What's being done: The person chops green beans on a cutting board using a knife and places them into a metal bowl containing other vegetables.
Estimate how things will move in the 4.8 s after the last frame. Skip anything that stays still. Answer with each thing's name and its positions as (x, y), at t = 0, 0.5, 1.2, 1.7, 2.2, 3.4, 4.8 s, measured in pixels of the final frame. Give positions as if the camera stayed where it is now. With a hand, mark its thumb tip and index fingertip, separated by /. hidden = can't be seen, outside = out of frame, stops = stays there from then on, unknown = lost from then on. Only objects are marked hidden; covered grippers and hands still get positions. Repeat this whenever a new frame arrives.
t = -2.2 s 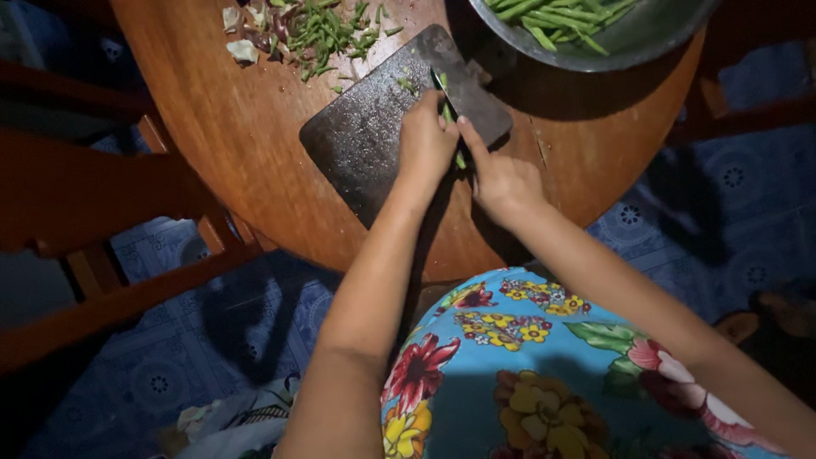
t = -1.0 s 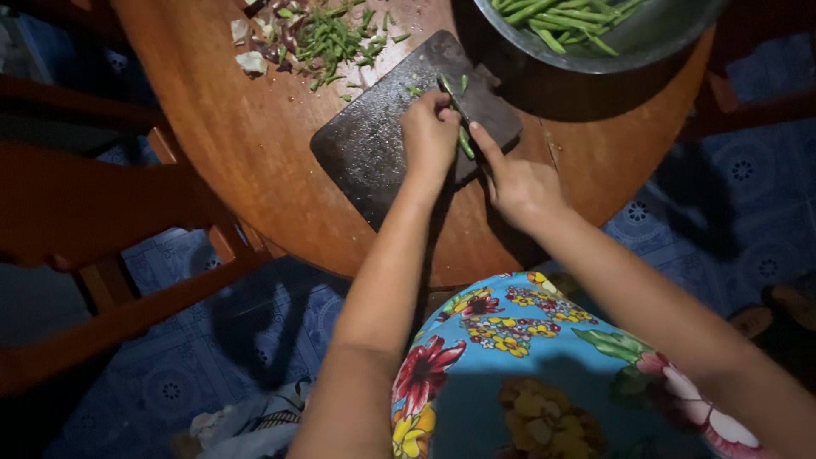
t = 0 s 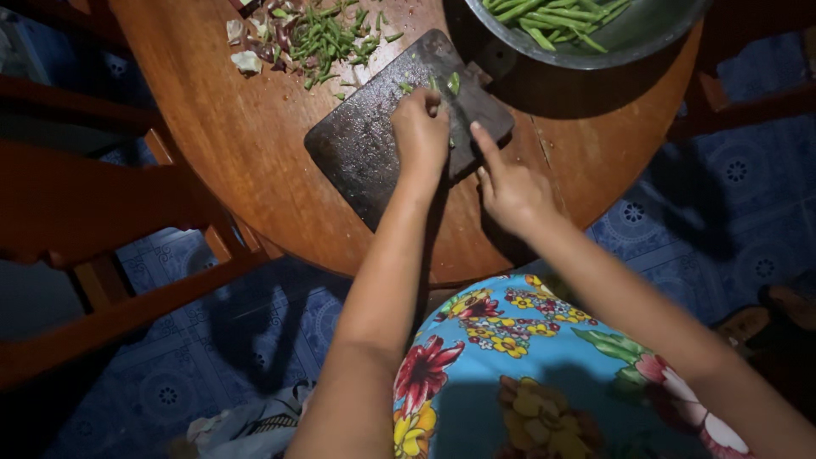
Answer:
purple-handled knife: (469, 131) (461, 122) (459, 133) (452, 120) (466, 138) (459, 145) (491, 160)
green bean: (444, 116) (451, 119) (439, 110) (435, 106) (436, 98) (430, 95) (443, 94)
left hand: (441, 106)/(437, 97) (449, 113)/(443, 99) (436, 115)/(431, 101) (436, 113)/(435, 107) (436, 109)/(431, 106) (426, 115)/(424, 102) (411, 114)/(404, 86)
right hand: (481, 174)/(477, 124) (479, 165)/(463, 113) (471, 184)/(467, 134) (464, 170)/(454, 116) (472, 181)/(471, 128) (471, 186)/(463, 132) (499, 193)/(500, 139)

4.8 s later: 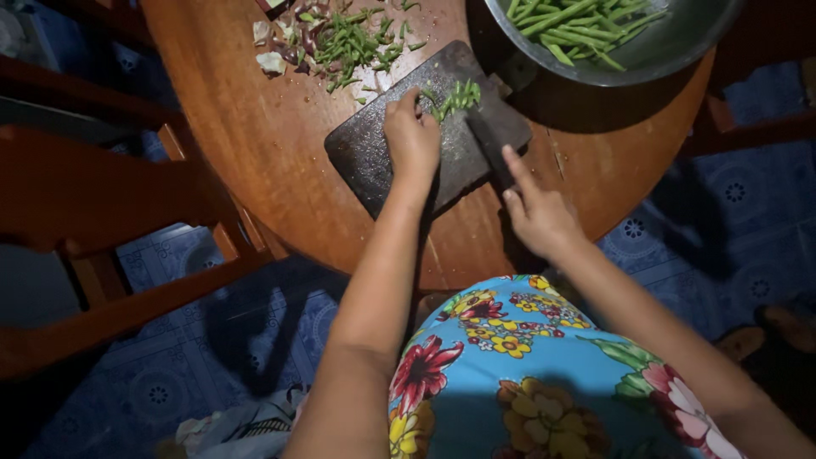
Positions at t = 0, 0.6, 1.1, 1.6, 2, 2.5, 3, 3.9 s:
purple-handled knife: (498, 163) (488, 148) (495, 148) (651, 23) (645, 32) (541, 107) (497, 146) (495, 137)
green bean: (454, 99) (454, 92) (459, 84) outside hidden hidden hidden hidden
left hand: (422, 117)/(417, 90) (463, 99)/(447, 74) (468, 92)/(451, 74) outside outside (488, 114)/(480, 100) (475, 121)/(467, 102) (467, 106)/(468, 107)
right hand: (505, 196)/(508, 143) (487, 173)/(492, 122) (498, 173)/(500, 120) (630, 59)/outside (628, 64)/outside (542, 139)/(555, 76) (517, 198)/(503, 145) (502, 180)/(499, 131)

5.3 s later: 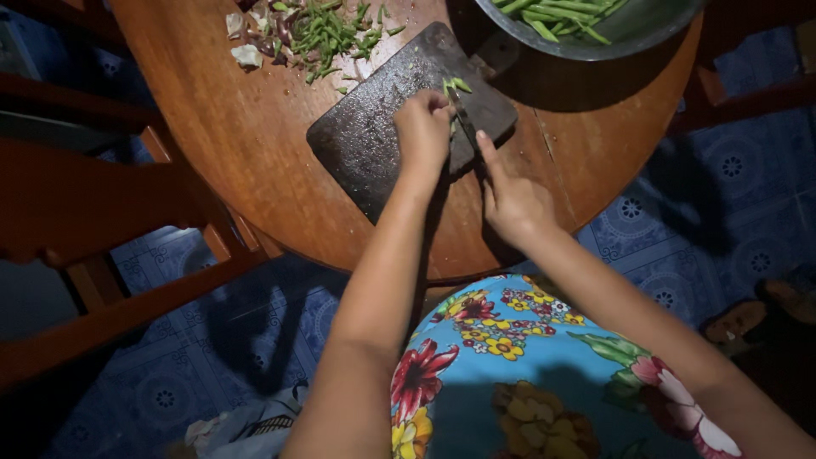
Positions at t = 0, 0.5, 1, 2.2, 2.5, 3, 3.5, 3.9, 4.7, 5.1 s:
purple-handled knife: (474, 139) (465, 124) (477, 131) (473, 131) (483, 151) (484, 157) (508, 144) (488, 154) outside outside
green bean: (453, 112) (455, 119) (452, 108) (451, 109) (456, 94) (448, 99) (462, 95) (455, 95) hidden hidden
left hand: (443, 107)/(446, 103) (449, 124)/(453, 103) (455, 124)/(448, 115) (456, 126)/(443, 106) (452, 119)/(447, 107) (434, 111)/(432, 117) (446, 93)/(438, 87) (470, 97)/(458, 83) outside outside
right hand: (489, 188)/(484, 134) (477, 177)/(470, 115) (484, 181)/(482, 121) (486, 184)/(479, 127) (490, 182)/(488, 125) (492, 189)/(491, 133) (511, 175)/(520, 118) (486, 180)/(493, 124) (645, 22)/outside (635, 28)/outside

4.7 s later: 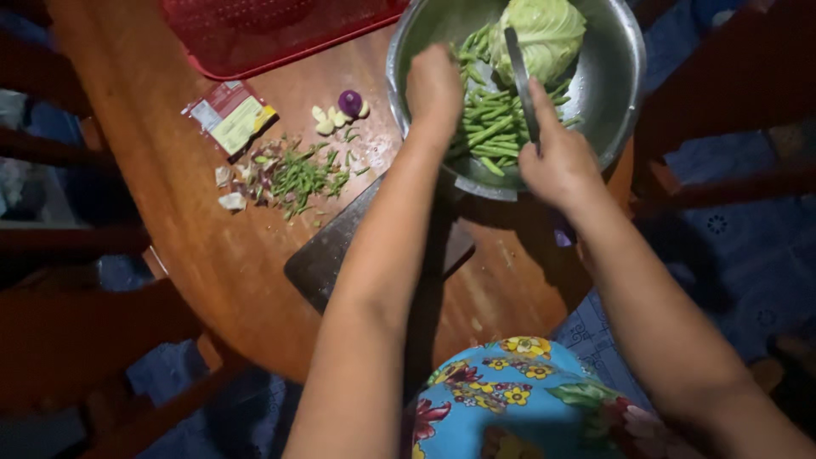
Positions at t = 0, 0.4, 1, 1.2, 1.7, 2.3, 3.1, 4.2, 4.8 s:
purple-handled knife: (532, 121) (531, 124) (505, 168) (462, 203) (420, 245) (417, 243) (416, 235) (416, 242) (415, 243)
green bean: hidden hidden (449, 116) (416, 210) (400, 227) (402, 230) (400, 225) (395, 219) (399, 225)
left hand: (445, 64)/(451, 65) (447, 89)/(448, 94) (461, 122)/(454, 117) (429, 212)/(410, 188) (410, 237)/(394, 236) (403, 236)/(395, 222) (394, 219)/(393, 215) (395, 227)/(387, 210) (394, 225)/(393, 221)
right hand: (529, 149)/(539, 72) (526, 152)/(539, 85) (497, 187)/(509, 123) (476, 238)/(477, 188) (445, 283)/(422, 240) (444, 289)/(420, 240) (435, 269)/(420, 224) (432, 283)/(420, 236) (444, 283)/(417, 238)

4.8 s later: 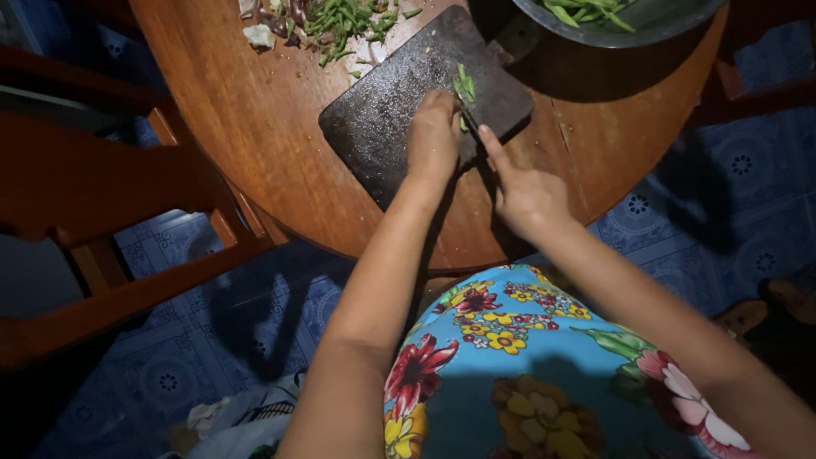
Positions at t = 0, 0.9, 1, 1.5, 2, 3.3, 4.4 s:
purple-handled knife: (479, 134) (484, 134) (481, 138) (477, 128) (484, 142) (501, 138) outside
green bean: (462, 111) (460, 97) (460, 96) (463, 92) (459, 96) (471, 82) hidden
left hand: (456, 111)/(456, 105) (459, 117)/(459, 105) (456, 120)/(457, 107) (459, 121)/(454, 104) (455, 115)/(445, 98) (474, 86)/(466, 74) outside
right hand: (502, 185)/(483, 128) (502, 183)/(490, 127) (503, 183)/(487, 130) (487, 170)/(486, 113) (492, 176)/(491, 123) (490, 158)/(502, 93) (677, 10)/outside

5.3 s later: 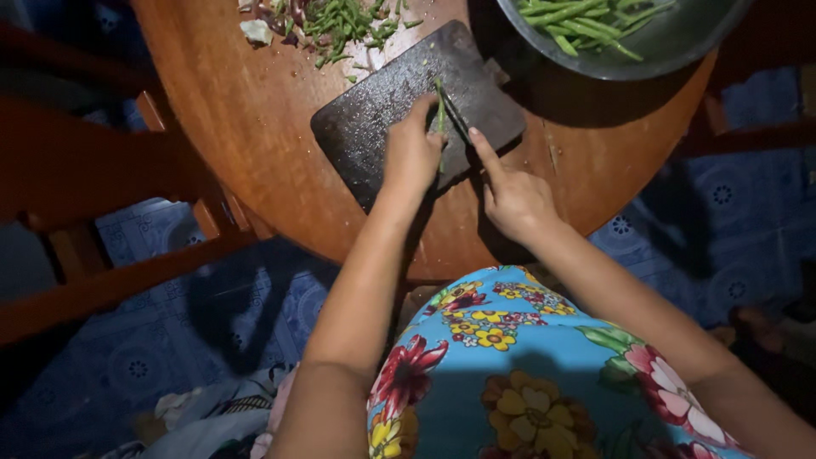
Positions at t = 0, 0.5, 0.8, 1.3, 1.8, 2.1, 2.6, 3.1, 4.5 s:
purple-handled knife: (468, 136) (465, 138) (456, 130) (453, 124) (451, 134) (450, 132) (455, 145) (451, 139) (446, 130)
right hand: (491, 185)/(475, 130) (487, 187)/(470, 134) (482, 179)/(461, 120) (468, 172)/(460, 114) (470, 184)/(457, 128) (474, 179)/(454, 122) (468, 194)/(460, 140) (462, 184)/(458, 130) (462, 177)/(451, 119)

